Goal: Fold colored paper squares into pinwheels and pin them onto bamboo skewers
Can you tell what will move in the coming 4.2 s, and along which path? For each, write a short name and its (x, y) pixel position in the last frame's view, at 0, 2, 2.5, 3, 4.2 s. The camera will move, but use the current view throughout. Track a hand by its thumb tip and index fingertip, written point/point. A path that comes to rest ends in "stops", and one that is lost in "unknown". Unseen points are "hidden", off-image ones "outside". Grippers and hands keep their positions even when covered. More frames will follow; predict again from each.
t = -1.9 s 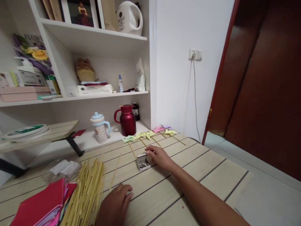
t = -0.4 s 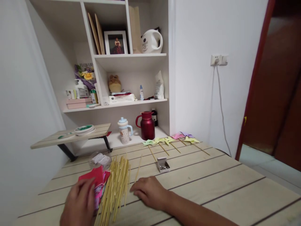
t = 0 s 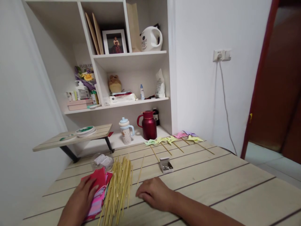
red paper square: (96, 179) hidden hidden (104, 198) (145, 182)
left hand: (94, 184)/(94, 180) (23, 223)/(29, 218) unknown
right hand: (140, 196)/(136, 199) (141, 198)/(137, 202) (142, 201)/(137, 202) (140, 184)/(136, 179) (148, 175)/(149, 173)

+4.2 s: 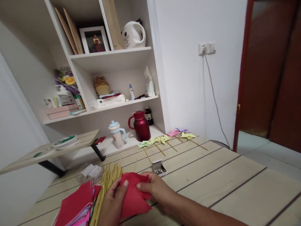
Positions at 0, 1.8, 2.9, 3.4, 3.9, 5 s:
red paper square: (134, 195) (145, 196) (137, 197) (122, 190) (125, 192) (134, 193)
left hand: (128, 179)/(123, 177) (125, 186)/(138, 181) (129, 199)/(131, 194) (123, 194)/(120, 193) (127, 204)/(123, 194) (132, 190)/(134, 190)
right hand: (135, 187)/(138, 183) (146, 173)/(149, 178) (145, 170)/(138, 165) (142, 185)/(132, 181) (137, 192)/(134, 191) (140, 189)/(141, 191)

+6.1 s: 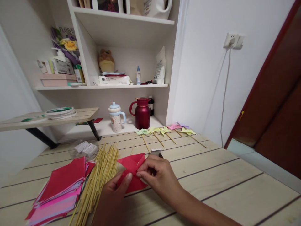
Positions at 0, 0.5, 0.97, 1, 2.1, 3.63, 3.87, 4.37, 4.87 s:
left hand: (126, 174)/(125, 168) (132, 169)/(135, 171) (135, 175)/(135, 180) (134, 175)/(134, 179) (132, 178)/(134, 177) unknown
right hand: (138, 173)/(140, 177) (138, 174)/(140, 177) (138, 174)/(140, 179) (138, 174)/(140, 179) (137, 182)/(138, 176) (133, 176)/(134, 169) (133, 176)/(133, 169) (131, 176)/(132, 170) (132, 176)/(134, 167)

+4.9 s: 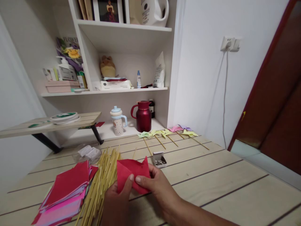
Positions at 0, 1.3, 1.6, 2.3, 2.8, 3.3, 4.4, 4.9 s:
red paper square: (133, 174) (139, 171) (137, 173) (136, 175) (130, 159) (122, 159) (134, 163) (136, 162)
left hand: (128, 176)/(127, 174) (138, 173)/(138, 175) (141, 178)/(140, 176) (139, 175)/(137, 177) (134, 158)/(135, 169) (127, 159)/(126, 162) (139, 163)/(139, 173) (142, 164)/(140, 174)
right hand: (136, 179)/(138, 170) (142, 169)/(142, 168) (141, 171)/(142, 166) (138, 173)/(140, 169) (153, 154)/(153, 154) (147, 173)/(135, 168) (140, 171)/(141, 171) (142, 166)/(147, 171)

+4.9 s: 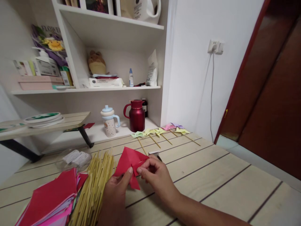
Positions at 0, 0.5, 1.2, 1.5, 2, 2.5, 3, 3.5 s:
red paper square: (131, 166) (132, 166) (132, 166) (131, 166) (131, 166) (124, 165) (139, 172) (140, 173)
left hand: (137, 167)/(136, 178) (140, 169)/(138, 179) (139, 169)/(134, 185) (138, 170)/(136, 180) (137, 169)/(135, 185) (131, 164)/(133, 172) (138, 173)/(137, 177) (138, 175)/(138, 177)
right hand: (138, 169)/(143, 174) (139, 169)/(144, 174) (141, 170)/(145, 175) (140, 172)/(144, 177) (141, 174)/(143, 178) (151, 150)/(148, 150) (142, 176)/(138, 157) (139, 177)/(143, 171)

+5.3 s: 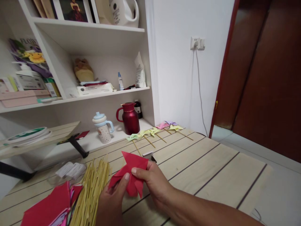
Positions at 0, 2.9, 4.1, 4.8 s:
red paper square: (130, 173) (119, 171) (123, 171) (123, 171)
right hand: (131, 170)/(130, 169) (128, 175)/(128, 179) (130, 173)/(135, 180) (130, 174)/(133, 179)

